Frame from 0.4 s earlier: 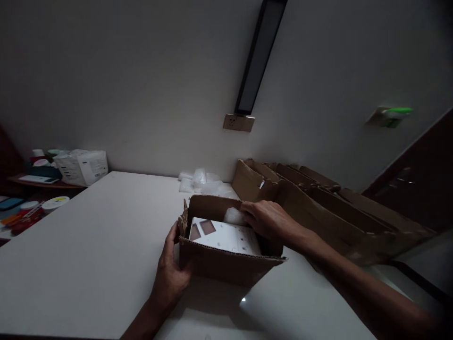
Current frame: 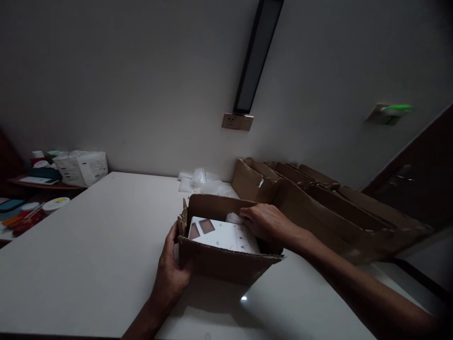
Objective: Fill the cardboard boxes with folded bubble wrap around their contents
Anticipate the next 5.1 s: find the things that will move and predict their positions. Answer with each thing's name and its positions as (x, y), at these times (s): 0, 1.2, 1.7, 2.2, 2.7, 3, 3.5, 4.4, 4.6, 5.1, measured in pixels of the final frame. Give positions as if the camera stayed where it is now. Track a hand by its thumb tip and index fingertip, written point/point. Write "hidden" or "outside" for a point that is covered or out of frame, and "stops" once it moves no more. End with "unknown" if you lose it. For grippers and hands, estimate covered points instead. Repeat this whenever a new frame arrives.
cardboard box holding a white package: (228, 242) (248, 239) (152, 238) (147, 227) (114, 190) (100, 177) (99, 168) (101, 163) (103, 168) (103, 168)
small folded bubble wrap piece: (234, 218) (179, 209) (179, 209) (179, 209) (179, 209) hidden hidden hidden hidden hidden
left hand: (193, 249)/(176, 222) (209, 252)/(207, 225) (124, 243)/(122, 223) (114, 244)/(108, 232) (98, 206)/(106, 203) (101, 210)/(96, 196) (97, 186)/(92, 182) (95, 183)/(89, 181) (91, 183)/(84, 180) (91, 202)/(81, 197)
right hand: (246, 218)/(247, 225) (266, 264)/(264, 255) (191, 282)/(195, 238) (175, 247)/(177, 229) (132, 217)/(139, 210) (120, 203)/(126, 201) (114, 198)/(116, 187) (110, 193)/(115, 183) (112, 196)/(116, 190) (154, 225)/(155, 218)

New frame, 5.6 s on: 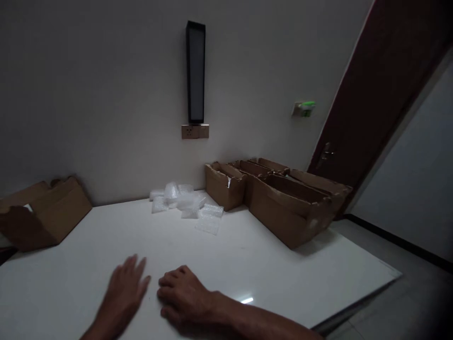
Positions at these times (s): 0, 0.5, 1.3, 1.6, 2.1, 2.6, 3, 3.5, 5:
cardboard box holding red snack packets: (287, 210) (287, 210) (287, 210) (281, 214) (192, 274) (166, 264) (155, 238) (157, 236) (154, 239)
bubble wrap piece: (210, 221) (210, 221) (210, 221) (210, 221) (210, 221) (210, 221) (210, 221) (224, 202) (222, 302)
left hand: (142, 281)/(143, 262) (222, 314)/(220, 277) (195, 275)/(194, 257) (192, 275)/(190, 255) (146, 327)/(130, 286) (136, 326)/(124, 297) (134, 278)/(125, 267) (135, 275)/(127, 264) (209, 320)/(204, 290)
right hand: (165, 311)/(164, 298) (234, 203)/(230, 201) (234, 206)/(232, 200) (282, 196)/(286, 205) (228, 265)/(226, 275) (210, 289)/(202, 260) (205, 246)/(198, 235) (226, 204)/(225, 210) outside/(245, 325)

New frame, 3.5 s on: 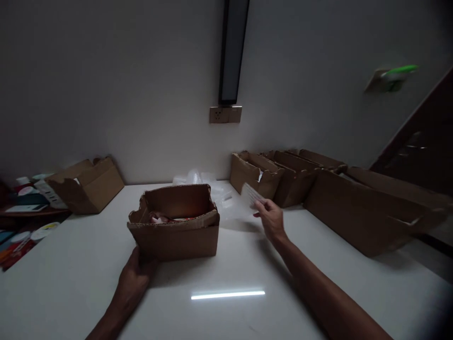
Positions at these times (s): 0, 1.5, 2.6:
bubble wrap piece: (251, 198) (242, 305) (220, 319)
left hand: (156, 256)/(150, 244) (226, 321)/(223, 288) (213, 334)/(196, 291)
right hand: (254, 201)/(252, 207) outside (245, 332)/(234, 321)

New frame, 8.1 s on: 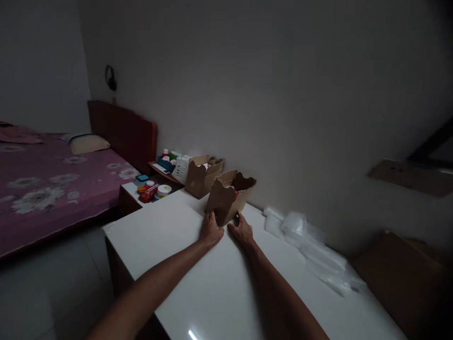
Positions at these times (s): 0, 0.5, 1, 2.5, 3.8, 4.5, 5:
cardboard box holding red snack packets: (229, 196) (222, 186) (229, 191) stops
cardboard box holding white and purple packs: (407, 283) (407, 283) (407, 283) outside (260, 276) (277, 282) (320, 282)
left hand: (220, 229)/(213, 210) (218, 212)/(212, 200) (225, 235)/(224, 224) outside (242, 293)/(226, 269) (253, 306)/(239, 275) (277, 290)/(268, 272)
right hand: (230, 223)/(235, 210) (224, 208)/(227, 201) (234, 257)/(234, 252) unknown

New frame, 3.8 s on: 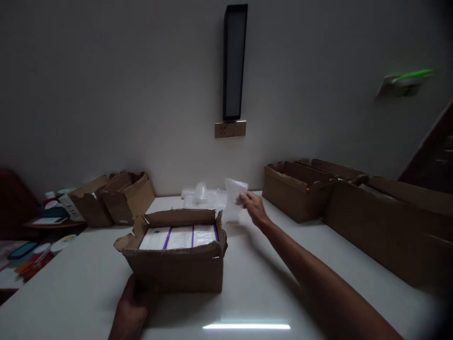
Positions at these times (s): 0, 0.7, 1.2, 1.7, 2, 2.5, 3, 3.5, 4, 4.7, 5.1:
cardboard box holding white and purple packs: (177, 251) (178, 249) (201, 226) (203, 226) (203, 226) (203, 226) (209, 234) (210, 248) stops
bubble wrap sheet: (234, 198) (303, 286) (303, 286) (301, 311) (222, 327) (224, 309) (223, 311) (222, 309) (221, 310) (217, 277) (211, 215)
left hand: (153, 282)/(144, 272) (156, 287)/(148, 270) (181, 254)/(176, 245) (191, 331)/(190, 304) (166, 313)/(165, 288) (183, 319)/(199, 303) (183, 253)/(181, 241) (199, 324)/(209, 302) (181, 303)/(181, 297) (161, 282)/(172, 289) (182, 211)/(188, 216)
right hand: (238, 194)/(237, 201) (257, 265)/(249, 245) (243, 257)/(237, 246) (291, 332)/(290, 337) (251, 308)/(236, 297) (232, 329)/(221, 314) (236, 245)/(233, 240) (225, 318)/(212, 300) (256, 295)/(253, 284) (265, 258)/(254, 252) (239, 205)/(235, 207)

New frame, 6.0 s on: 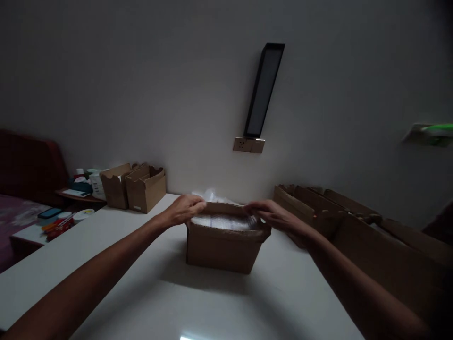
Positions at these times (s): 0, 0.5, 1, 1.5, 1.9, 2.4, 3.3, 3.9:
cardboard box holding white and purple packs: (225, 238) (226, 234) (164, 246) (141, 228) (177, 224) (96, 235) (86, 203) (75, 210)
left hand: (203, 205)/(200, 214) (204, 242)/(200, 226) (139, 267)/(136, 248) (124, 254)/(113, 236) (158, 242)/(145, 218) (77, 259)/(62, 246) (80, 241)/(61, 227) (86, 257)/(79, 241)
right hand: (252, 212)/(247, 217) (251, 249)/(248, 240) (198, 249)/(200, 241) (181, 240)/(187, 234) (213, 243)/(217, 235) (140, 231)/(146, 220) (115, 213)/(122, 203) (120, 270)/(125, 258)

